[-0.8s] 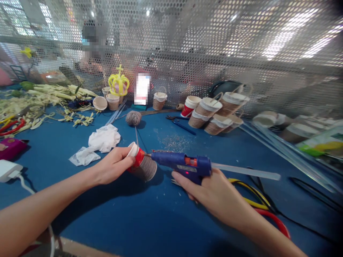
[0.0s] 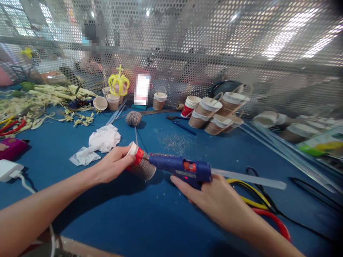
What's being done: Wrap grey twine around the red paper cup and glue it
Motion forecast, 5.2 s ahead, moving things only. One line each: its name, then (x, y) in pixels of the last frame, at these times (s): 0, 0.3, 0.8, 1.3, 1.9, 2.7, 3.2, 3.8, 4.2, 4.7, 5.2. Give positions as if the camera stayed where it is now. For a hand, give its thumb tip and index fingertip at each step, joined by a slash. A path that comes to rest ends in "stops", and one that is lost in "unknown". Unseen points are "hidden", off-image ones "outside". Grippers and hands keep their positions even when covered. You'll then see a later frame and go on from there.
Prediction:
red paper cup wrapped in twine: (141, 162) (140, 158) (140, 160) (139, 159) (141, 163) (144, 168) (143, 172) (145, 178) (147, 179) (149, 176) (150, 176)
blue hot glue gun: (184, 169) (174, 183) (168, 189) (194, 147) (173, 132) hidden hidden (170, 135) stops
left hand: (138, 156)/(148, 162) (137, 156)/(147, 163) (137, 152)/(141, 162) (135, 151)/(137, 160) (137, 155)/(137, 164) (140, 160)/(142, 159) (142, 163)/(143, 164) (145, 169)/(146, 170) (144, 173)/(147, 169) (143, 175)/(150, 172) (144, 176)/(147, 176)
right hand: (174, 177)/(176, 184) (170, 185)/(176, 195) (170, 192)/(169, 196) (180, 157)/(180, 160) (172, 134)/(178, 141) (152, 135)/(149, 141) (152, 137)/(150, 143) (151, 137)/(150, 144) (149, 140)/(147, 148) (147, 145)/(146, 151) (145, 148)/(147, 158)

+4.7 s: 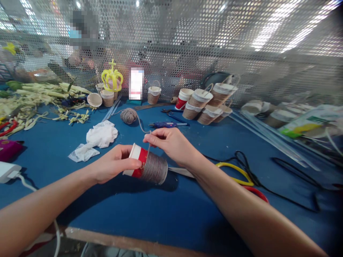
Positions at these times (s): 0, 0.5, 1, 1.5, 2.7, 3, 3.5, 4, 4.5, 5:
red paper cup wrapped in twine: (148, 165) (149, 164) (149, 165) (139, 147) (138, 153) stops
blue hot glue gun: (166, 126) (166, 126) (166, 126) (166, 126) (170, 127) (170, 128) (177, 151) (179, 161) (172, 174) (169, 176)
left hand: (143, 164)/(148, 161) (143, 165)/(146, 165) (141, 165)/(147, 161) (136, 144)/(137, 143) (137, 151)/(139, 156) (136, 148)/(137, 155) (134, 146)/(136, 155) (136, 147)/(136, 156) (137, 145)/(139, 152) (136, 144)/(137, 155)
right hand: (145, 137)/(144, 143) (143, 140)/(146, 149) (142, 139)/(145, 151) (140, 150)/(139, 139) (177, 130)/(178, 131) (174, 132)/(177, 128) (171, 165)/(168, 162) (170, 168)/(169, 172) (169, 176)/(166, 178) (172, 179)/(166, 178)

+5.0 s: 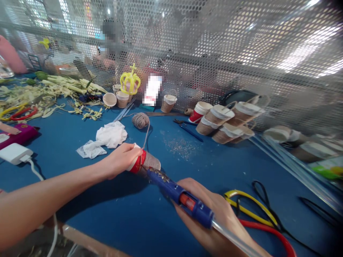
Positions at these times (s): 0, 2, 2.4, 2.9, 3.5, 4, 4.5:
red paper cup wrapped in twine: (144, 162) (147, 164) (147, 165) (149, 168) stops
blue hot glue gun: (180, 196) hidden (194, 189) (198, 181) (195, 169) (198, 172) (198, 178)
left hand: (145, 151)/(144, 163) (148, 161)/(155, 175) (147, 161)/(157, 175) (146, 161)/(147, 177) (145, 163)/(139, 177) (146, 163)/(137, 177) (145, 162)/(146, 177)

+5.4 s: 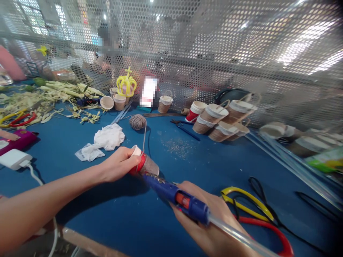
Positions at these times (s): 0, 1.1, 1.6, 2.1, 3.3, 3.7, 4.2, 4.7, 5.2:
red paper cup wrapped in twine: (144, 163) (144, 163) (143, 162) (145, 167) (144, 168) (143, 170) (146, 178) (145, 171) (143, 171)
blue hot glue gun: (176, 197) (178, 197) (180, 195) (197, 136) (189, 141) stops
left hand: (143, 160)/(145, 173) (141, 159)/(142, 169) (142, 159)/(143, 168) (142, 158)/(139, 169) (142, 157)/(142, 160) (142, 157)/(143, 161) (146, 164)/(146, 168) (144, 158)/(144, 162) (144, 159)/(143, 163)
right hand: (176, 199)/(177, 206) (177, 201)/(173, 202) (176, 196)/(174, 198) (190, 141)/(192, 147) (156, 132)/(156, 139) (160, 129)/(159, 137) (154, 134)/(154, 141) (156, 132)/(156, 140) (159, 130)/(159, 139)

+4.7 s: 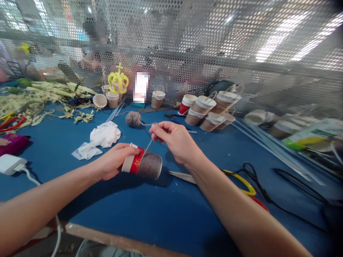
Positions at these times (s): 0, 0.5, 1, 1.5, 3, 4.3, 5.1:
red paper cup wrapped in twine: (143, 163) (141, 164) (144, 167) (147, 168) (150, 166) (144, 155) (145, 154)
left hand: (141, 151)/(142, 155) (141, 152)/(140, 156) (144, 155)/(143, 159) (144, 159)/(146, 163) (146, 163)/(144, 170) (145, 158)/(147, 150) (142, 163)/(149, 154)
right hand: (151, 125)/(152, 133) (154, 123)/(155, 131) (152, 125)/(154, 132) (148, 130)/(151, 137) (142, 143)/(146, 149) (154, 151)/(153, 148) (155, 150)/(153, 149)

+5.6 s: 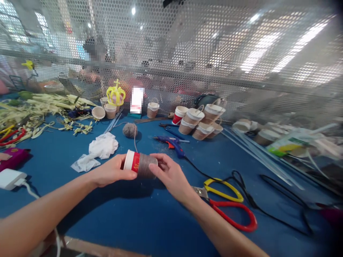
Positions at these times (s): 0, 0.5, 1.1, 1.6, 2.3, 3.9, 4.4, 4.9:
red paper cup wrapped in twine: (141, 164) (133, 167) (137, 167) (137, 166) (137, 156) stops
blue hot glue gun: (173, 143) (173, 143) (173, 143) (173, 143) (176, 129) (160, 169) (162, 164) (165, 162)
left hand: (138, 175)/(144, 166) (136, 153)/(138, 161) (140, 165)/(137, 170) (138, 158)/(139, 165) (139, 147)/(138, 153) (136, 145)/(136, 156) (137, 147)/(135, 158) (137, 148)/(136, 160)
right hand: (149, 164)/(149, 157) (145, 179)/(142, 165) (142, 178)/(144, 159) (155, 160)/(157, 149) (173, 140)/(174, 140) (164, 170)/(159, 170) (164, 167)/(163, 169) (164, 167)/(165, 169)

